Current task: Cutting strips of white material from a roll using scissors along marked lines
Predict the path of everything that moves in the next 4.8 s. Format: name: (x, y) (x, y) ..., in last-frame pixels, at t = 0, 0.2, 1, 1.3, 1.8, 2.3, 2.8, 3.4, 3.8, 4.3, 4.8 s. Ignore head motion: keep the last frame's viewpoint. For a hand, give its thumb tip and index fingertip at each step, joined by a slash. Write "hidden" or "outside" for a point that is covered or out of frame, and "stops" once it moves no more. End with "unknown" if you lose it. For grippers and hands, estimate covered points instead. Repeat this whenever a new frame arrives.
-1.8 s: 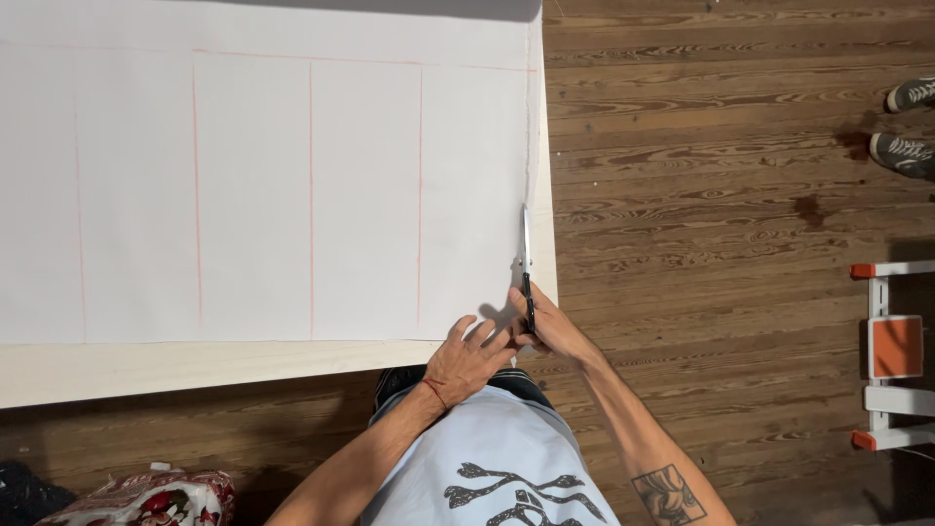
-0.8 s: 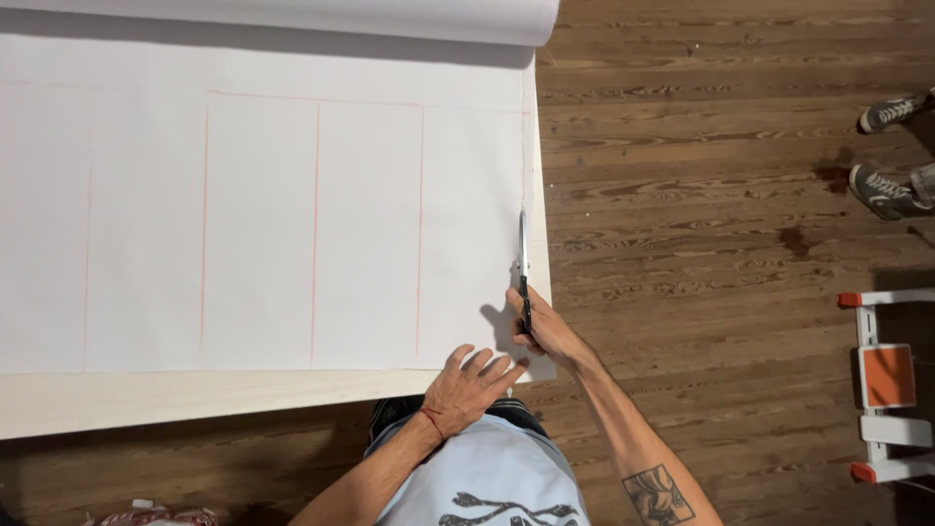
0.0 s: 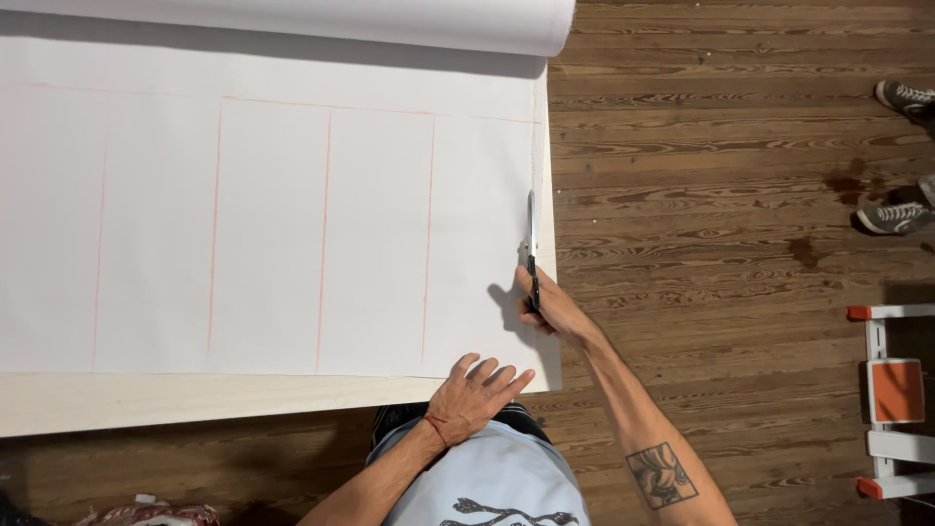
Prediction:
black-handled scissors: (532, 254) (534, 245) (535, 215) (535, 201) (536, 185) (535, 175) (559, 175) (584, 155) (584, 127) (574, 116) (575, 114)
left hand: (497, 381)/(530, 371) (499, 381)/(531, 371) (502, 378)/(531, 367) (500, 379)/(531, 367) (504, 375)/(531, 368) (508, 377)/(531, 367) (531, 400)/(542, 369) (533, 401)/(539, 363) (549, 265)/(535, 264) (529, 127)/(530, 128) (533, 115)/(533, 118)
right hand: (517, 269)/(520, 290) (518, 261)/(520, 278) (520, 228)/(513, 242) (519, 213)/(515, 233) (520, 193)/(528, 222) (522, 182)/(520, 211) (546, 184)/(564, 228) (594, 157)/(556, 213) (597, 147)/(629, 147) (597, 129)/(605, 146) (607, 126)/(589, 132)

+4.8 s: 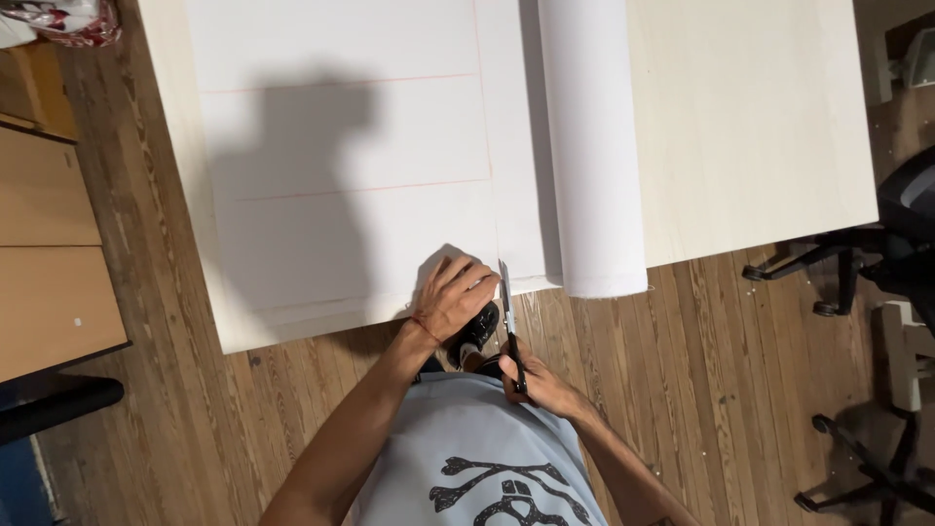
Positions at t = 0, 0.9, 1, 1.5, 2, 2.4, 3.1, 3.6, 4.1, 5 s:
black-handled scissors: (511, 327) (507, 317) (506, 315) (508, 306) (508, 281) (506, 256) (495, 211) (488, 179) (487, 151) (480, 102)
left hand: (494, 281)/(493, 282) (496, 287)/(496, 281) (496, 288)/(496, 282) (485, 281)/(485, 284) (489, 293)/(489, 285) (491, 286)/(482, 287) (489, 282)/(481, 286) (488, 275)/(479, 282) (493, 277)/(483, 281) (488, 302)/(485, 293)
right hand: (495, 360)/(502, 347) (494, 341)/(494, 357) (493, 337)/(494, 355) (493, 325)/(494, 345) (494, 292)/(500, 305) (490, 265)/(495, 276) (480, 224)/(488, 247) (468, 189)/(479, 219) (464, 157)/(477, 188) (457, 102)/(470, 135)

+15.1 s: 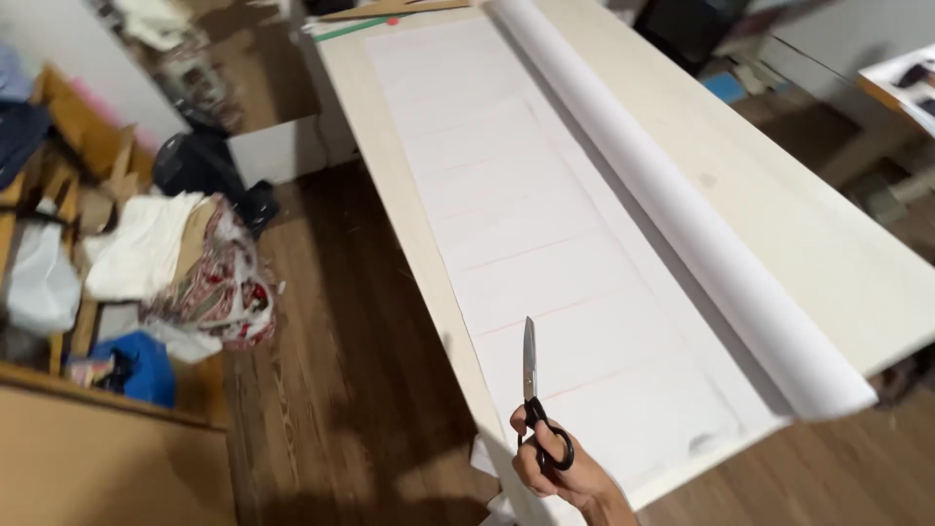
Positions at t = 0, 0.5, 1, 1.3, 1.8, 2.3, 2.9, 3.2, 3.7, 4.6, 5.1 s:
black-handled scissors: (533, 400) (524, 373) (445, 237) (462, 196) (521, 141) (544, 117) (534, 103) (531, 104) (528, 99) (523, 89) (519, 79)
white fabric sheet with red lines: (548, 241) (548, 241) (548, 241) (548, 241) (548, 241) (463, 139) (453, 116) (448, 111) (448, 102) stops
right hand: (540, 423)/(516, 435) (508, 396)/(506, 407) (443, 249)/(428, 273) (454, 200)/(449, 227) (509, 139)/(513, 169) (536, 114)/(544, 143) (527, 105)/(542, 123) (524, 106)/(538, 125) (521, 100)/(532, 119) (516, 90)/(527, 113) (511, 76)/(506, 96)

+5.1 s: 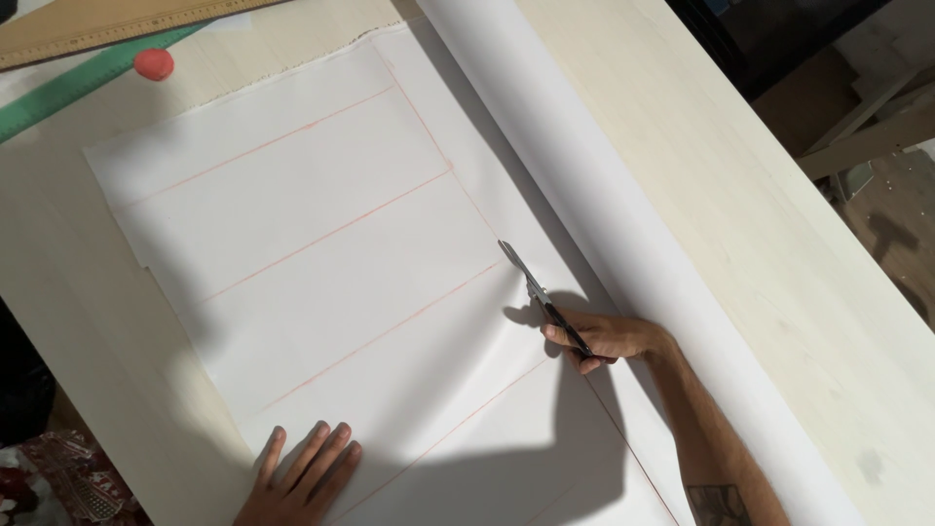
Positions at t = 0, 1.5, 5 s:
black-handled scissors: (546, 302) (500, 239) (419, 120)
right hand: (542, 334)/(510, 312) (493, 271)/(526, 281) (409, 134)/(433, 165)

